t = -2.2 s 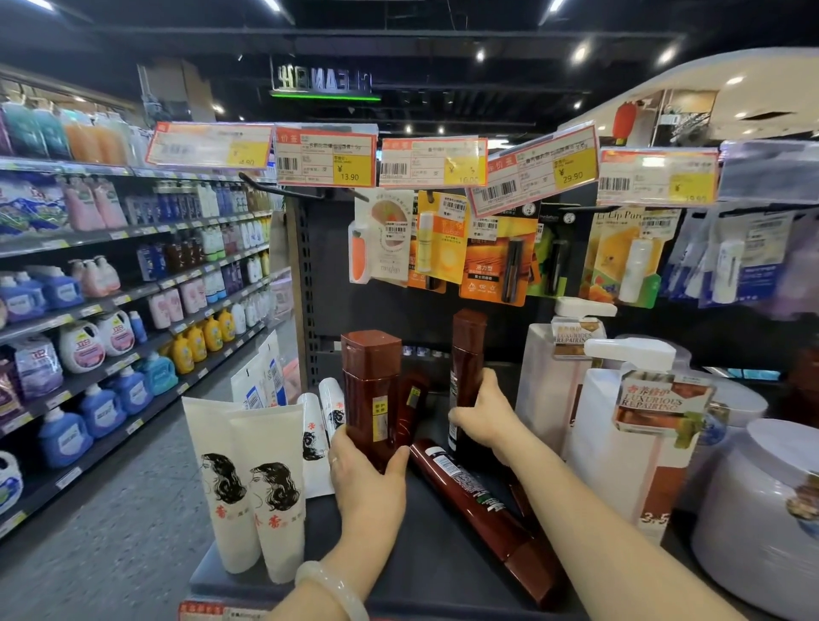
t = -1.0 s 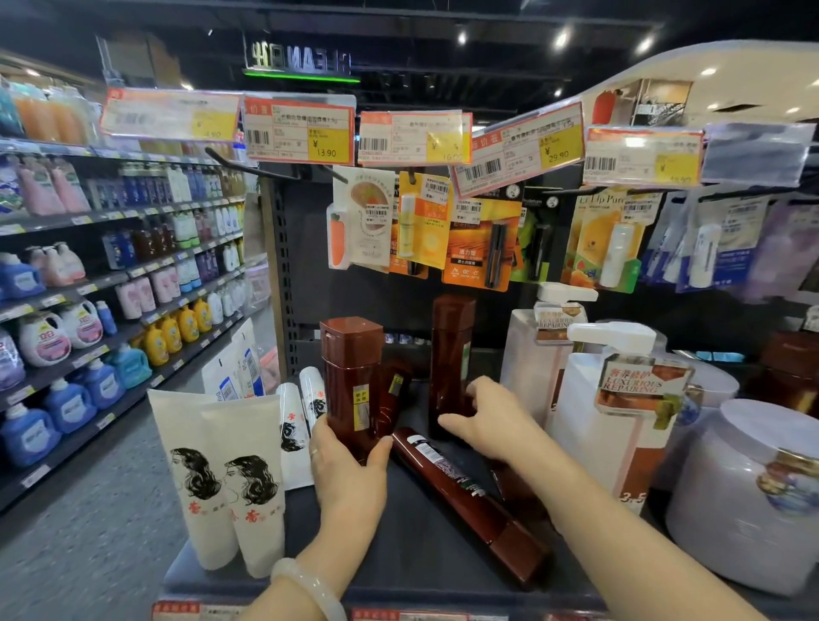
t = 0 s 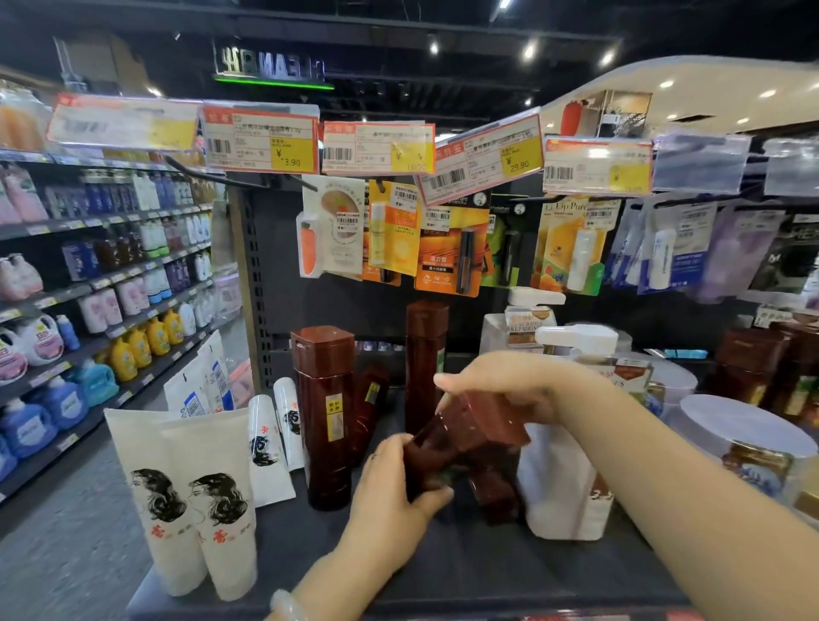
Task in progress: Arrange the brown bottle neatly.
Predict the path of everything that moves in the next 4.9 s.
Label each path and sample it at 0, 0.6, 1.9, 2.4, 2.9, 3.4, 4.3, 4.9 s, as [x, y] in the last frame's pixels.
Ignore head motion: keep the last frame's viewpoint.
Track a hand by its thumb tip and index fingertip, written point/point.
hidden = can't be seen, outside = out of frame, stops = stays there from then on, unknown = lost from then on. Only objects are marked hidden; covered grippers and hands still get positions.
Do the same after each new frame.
brown bottle with green sticker: [461, 442] [417, 397] [434, 386] stops
brown bottle with green sticker: [494, 490] [494, 490] [504, 447] [435, 421] [438, 413] [446, 411] stops
left hand: [450, 480]/[424, 435] [426, 456]/[413, 424] [507, 489]/[478, 439] [457, 491]/[434, 441] [465, 498]/[409, 411] [469, 496]/[432, 420] [364, 464]/[294, 415] [340, 476]/[287, 439]
right hand: [426, 381]/[438, 413] [406, 454]/[405, 415] [448, 370]/[495, 386] [429, 477]/[430, 436] [422, 472]/[440, 423] [431, 470]/[434, 414] [389, 501]/[376, 453] [349, 410]/[377, 407]

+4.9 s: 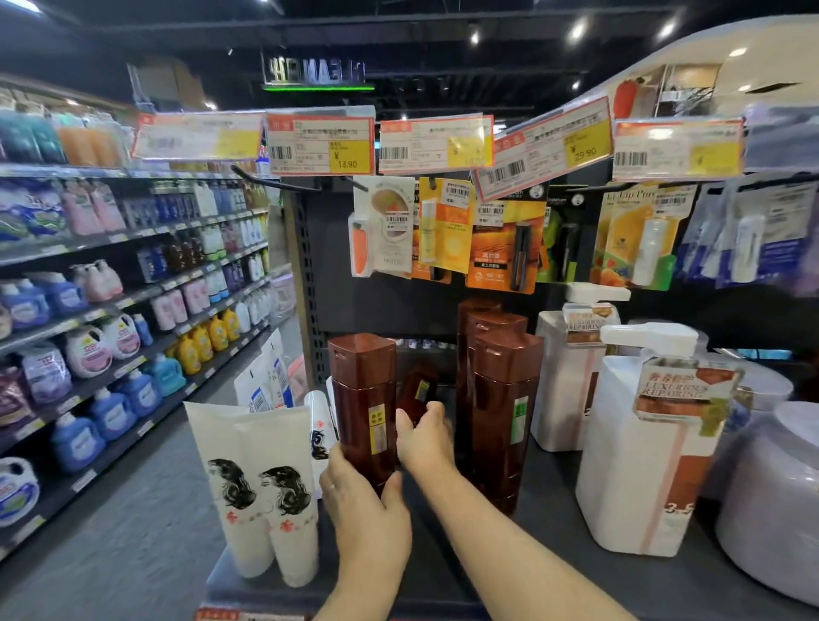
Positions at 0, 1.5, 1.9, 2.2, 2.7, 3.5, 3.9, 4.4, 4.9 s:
brown bottle with yellow sticker: [365, 412] [365, 416] [367, 415] [367, 415] [367, 415] [418, 390] [418, 394] [416, 398] [419, 411]
brown bottle with yellow sticker: [416, 397] [416, 364] [418, 364] [417, 364] [418, 365] [415, 357] stops
left hand: [395, 474]/[343, 435] [397, 476]/[346, 432] [399, 475]/[347, 431] [399, 475]/[348, 431] [399, 475]/[349, 432] [444, 445]/[405, 411] [444, 451]/[403, 413] [446, 455]/[405, 416] [477, 463]/[428, 405]
right hand: [401, 408]/[428, 406] [392, 413]/[430, 382] [397, 414]/[434, 383] [402, 430]/[434, 395] [402, 432]/[440, 393] [503, 508]/[505, 493] [491, 491]/[523, 449] [483, 490]/[519, 436] [494, 489]/[527, 437]

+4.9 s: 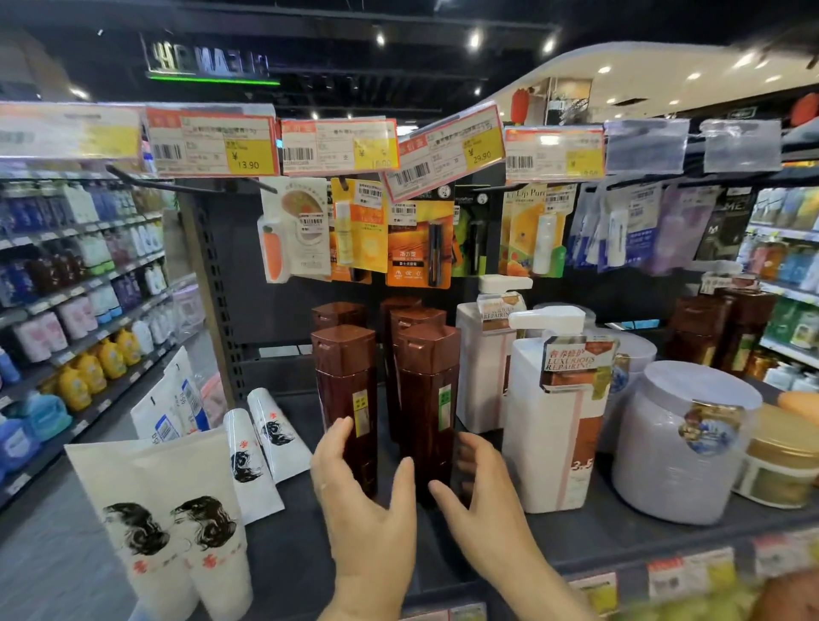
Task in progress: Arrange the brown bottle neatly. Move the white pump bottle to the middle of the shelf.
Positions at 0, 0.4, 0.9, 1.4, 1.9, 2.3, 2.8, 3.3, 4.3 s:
brown bottle with yellow sticker: [695, 339] [695, 339] [695, 339] [695, 339] [698, 349] [707, 352] outside [458, 447] [364, 473]
brown bottle with green sticker: [742, 333] [742, 333] [742, 333] [742, 333] [742, 333] [711, 345] outside [586, 449] [459, 457]
left hand: [407, 456]/[355, 407] [527, 488]/[523, 444] [729, 489]/[705, 434] [741, 334]/[680, 297] [716, 333]/[672, 302] [723, 330]/[681, 297] outside [441, 362]/[421, 326] [407, 524]/[370, 481]
right hand: [426, 477]/[452, 423] [518, 483]/[524, 449] [731, 439]/[741, 423] [742, 372]/[739, 342] [694, 375]/[681, 350] [695, 362]/[693, 338] outside [563, 490]/[547, 426] [457, 552]/[452, 497]

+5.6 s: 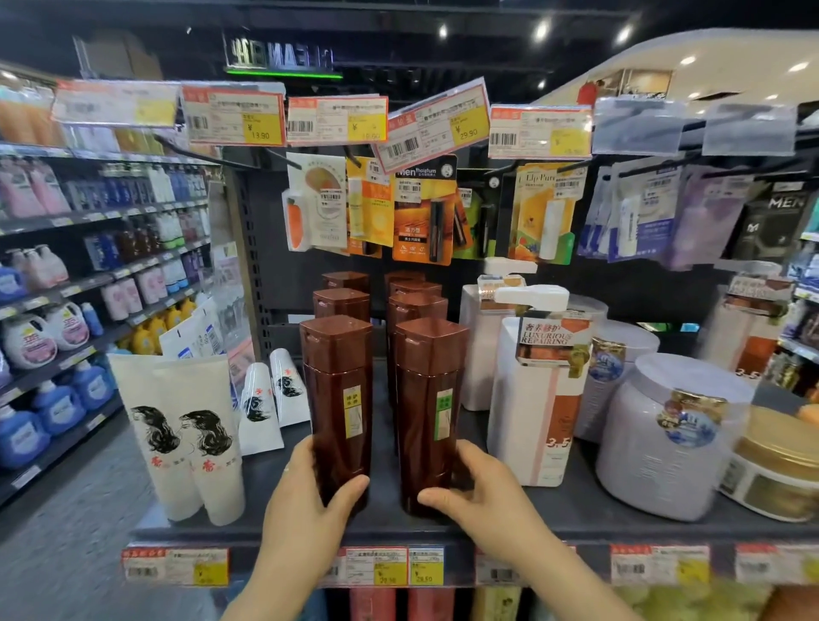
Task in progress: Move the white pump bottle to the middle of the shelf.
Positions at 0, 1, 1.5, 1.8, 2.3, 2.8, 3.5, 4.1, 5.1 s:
white pump bottle: [537, 388] [537, 388] [517, 362] [512, 361] [501, 361] stops
white pump bottle: [742, 327] [742, 327] [742, 327] [742, 327] [742, 327] [742, 327] [763, 323] [743, 338] [667, 368]
left hand: [370, 479]/[335, 429] [503, 515]/[502, 450] [511, 450]/[475, 382] [505, 461]/[466, 392] [695, 473]/[592, 375] [715, 480]/[613, 381] outside/[749, 335] outside/[772, 382] [758, 476]/[635, 388]
right hand: [415, 487]/[423, 444] [508, 446]/[574, 387] [487, 418]/[536, 366] [485, 423]/[531, 368] [700, 412]/[746, 350] [670, 426]/[723, 369] [772, 339]/[801, 316] [741, 340]/[757, 313] [694, 413]/[675, 315]

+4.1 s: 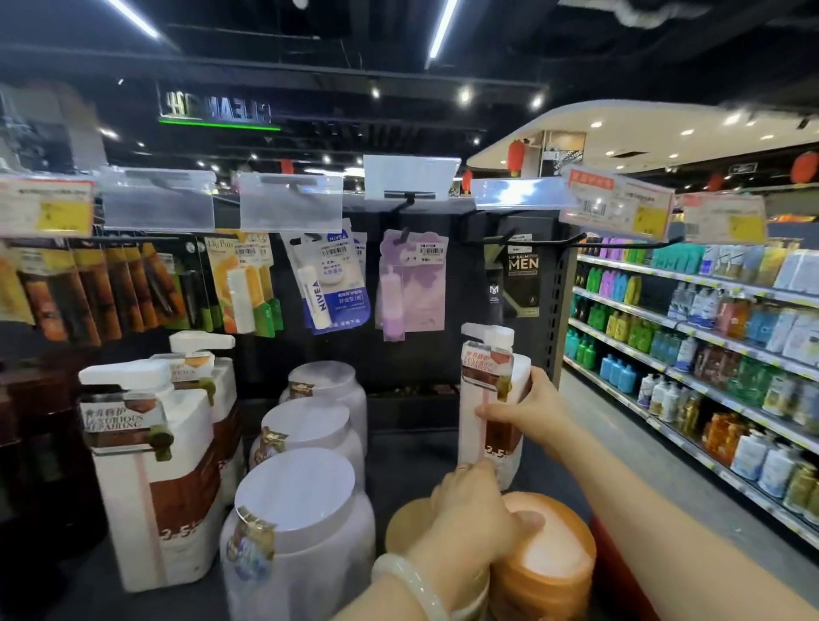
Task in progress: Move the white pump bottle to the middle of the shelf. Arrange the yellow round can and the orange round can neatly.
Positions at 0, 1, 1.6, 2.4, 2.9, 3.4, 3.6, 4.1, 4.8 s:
white pump bottle: [491, 407] [90, 517] [118, 530] [130, 527] [127, 526] [126, 528] [103, 537] [90, 554] [90, 554]
left hand: [542, 508]/[492, 462] outside/[58, 546] outside/[77, 563] outside/[122, 541] outside/[121, 543] outside/[109, 543] outside/[91, 542] outside outside/[418, 575]
right hand: [475, 412]/[507, 378] [4, 611]/[105, 443] [39, 618]/[145, 490] outside/[166, 518] outside/[138, 550] outside/[160, 534] outside/[153, 539] outside [588, 585]/[595, 551]

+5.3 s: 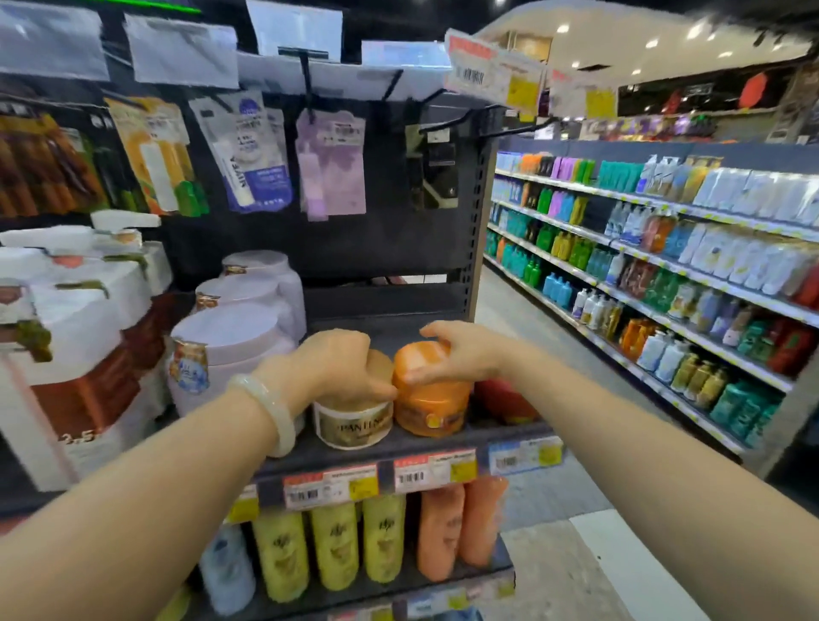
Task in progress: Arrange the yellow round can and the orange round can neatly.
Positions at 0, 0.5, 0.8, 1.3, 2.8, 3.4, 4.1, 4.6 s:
left hand: [400, 393]/[365, 361] [392, 402]/[367, 349] [453, 392]/[421, 333] [429, 375]/[396, 325] outside outside outside outside
right hand: [402, 376]/[417, 325] [422, 370]/[429, 327] [493, 389]/[496, 340] [451, 327]/[458, 299] outside/[49, 295] outside outside outside

